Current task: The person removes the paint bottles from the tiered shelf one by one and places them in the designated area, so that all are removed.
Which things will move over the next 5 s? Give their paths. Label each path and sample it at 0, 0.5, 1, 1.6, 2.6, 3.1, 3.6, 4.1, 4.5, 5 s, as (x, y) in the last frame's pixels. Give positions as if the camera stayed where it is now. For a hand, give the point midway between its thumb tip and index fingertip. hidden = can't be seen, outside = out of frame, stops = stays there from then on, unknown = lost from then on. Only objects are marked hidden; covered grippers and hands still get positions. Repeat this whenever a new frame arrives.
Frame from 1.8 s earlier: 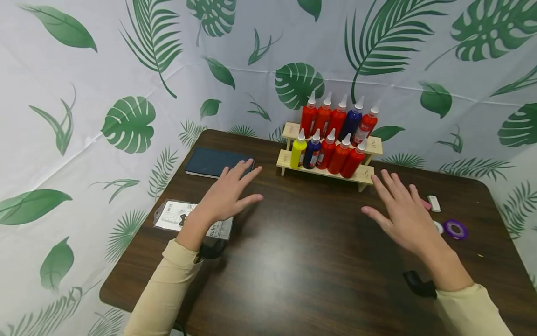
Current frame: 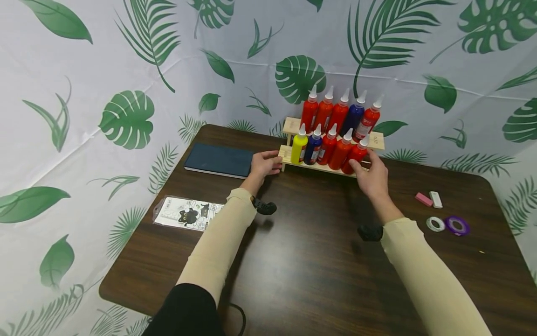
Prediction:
red paint bottle: (356, 156) (375, 171) (383, 191) (379, 192) (383, 191) stops
orange-red paint bottle: (341, 151) (341, 151) (341, 151) (341, 151) (341, 151) (341, 151) (341, 151) (355, 175) (388, 213) (392, 212)
right hand: (359, 154) (380, 168) (387, 190) (384, 190) (371, 150) (346, 144) (347, 146) (360, 172) (394, 209) (399, 209)

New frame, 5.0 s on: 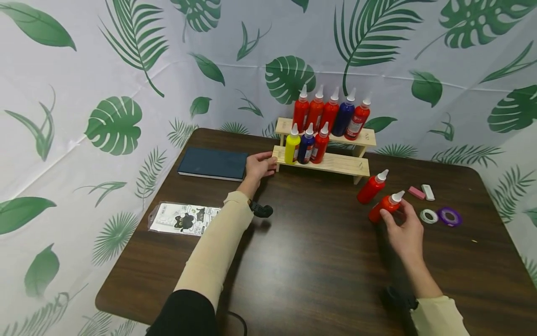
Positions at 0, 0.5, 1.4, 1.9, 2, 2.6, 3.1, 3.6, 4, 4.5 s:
red paint bottle with label: (320, 146) (320, 146) (320, 146) (320, 145) (320, 144) (333, 161) (370, 214) (396, 228) stops
right hand: (392, 204) (396, 199) (333, 145) (325, 138) (324, 138) (339, 157) (377, 211) (404, 225) (406, 224) (422, 213)

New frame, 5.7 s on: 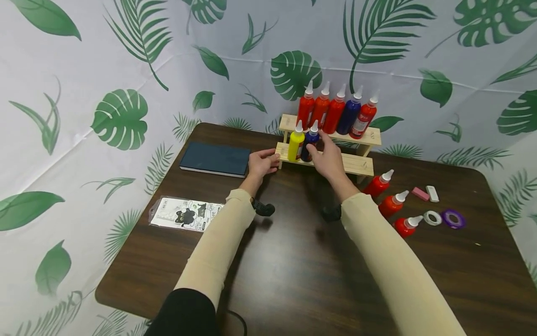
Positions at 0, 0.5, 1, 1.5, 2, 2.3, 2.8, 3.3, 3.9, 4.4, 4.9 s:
dark blue paint bottle: (310, 143) (326, 152) (357, 186) stops
yellow paint bottle: (295, 143) (295, 143) (295, 143) (295, 143) (295, 143) (295, 143) (295, 143) (296, 143) (320, 166) (350, 206) (365, 207)
right hand: (315, 137) (331, 149) (363, 181) (365, 184) (369, 180) (369, 165) (311, 146) (300, 141) (324, 165) (356, 205) (372, 207)

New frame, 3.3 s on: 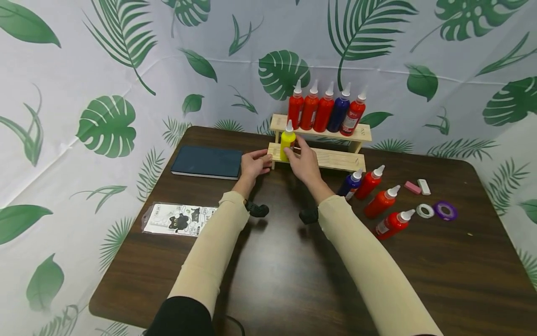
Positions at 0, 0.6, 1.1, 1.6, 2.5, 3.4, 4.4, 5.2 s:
yellow paint bottle: (287, 143) (311, 165) (343, 203) (357, 203) stops
red paint bottle with label: (352, 116) (352, 116) (352, 116) (352, 116) (352, 116) (353, 115) (356, 132) (368, 214)
right hand: (290, 140) (316, 163) (348, 202) (364, 203) (380, 185) (360, 104) (366, 122) (376, 211)

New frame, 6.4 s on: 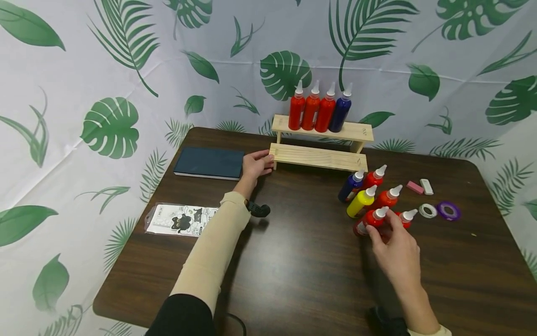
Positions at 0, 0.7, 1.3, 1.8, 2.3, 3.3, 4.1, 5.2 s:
dark blue paint bottle: (341, 111) (341, 111) (340, 111) (342, 114) (340, 144) (331, 186) stops
right hand: (379, 217) (361, 131) (350, 99) (347, 104) (346, 134) (337, 179) (356, 144) (332, 104)

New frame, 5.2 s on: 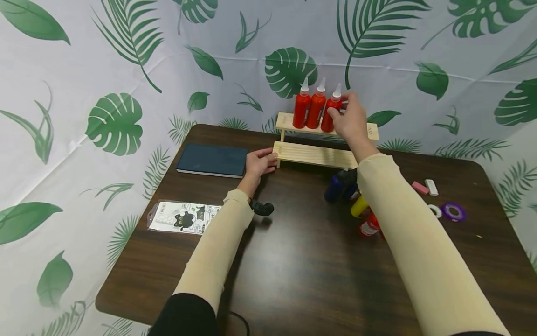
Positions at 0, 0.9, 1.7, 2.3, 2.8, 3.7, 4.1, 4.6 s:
red paint bottle: (331, 112) (351, 149) (344, 200) stops
orange-red paint bottle: (316, 108) (316, 108) (316, 108) (316, 108) (316, 108) (316, 107) (318, 108) (334, 112)
right hand: (338, 102) (362, 138) (351, 197) (352, 195) (375, 162) (326, 96) (324, 97) (341, 100)

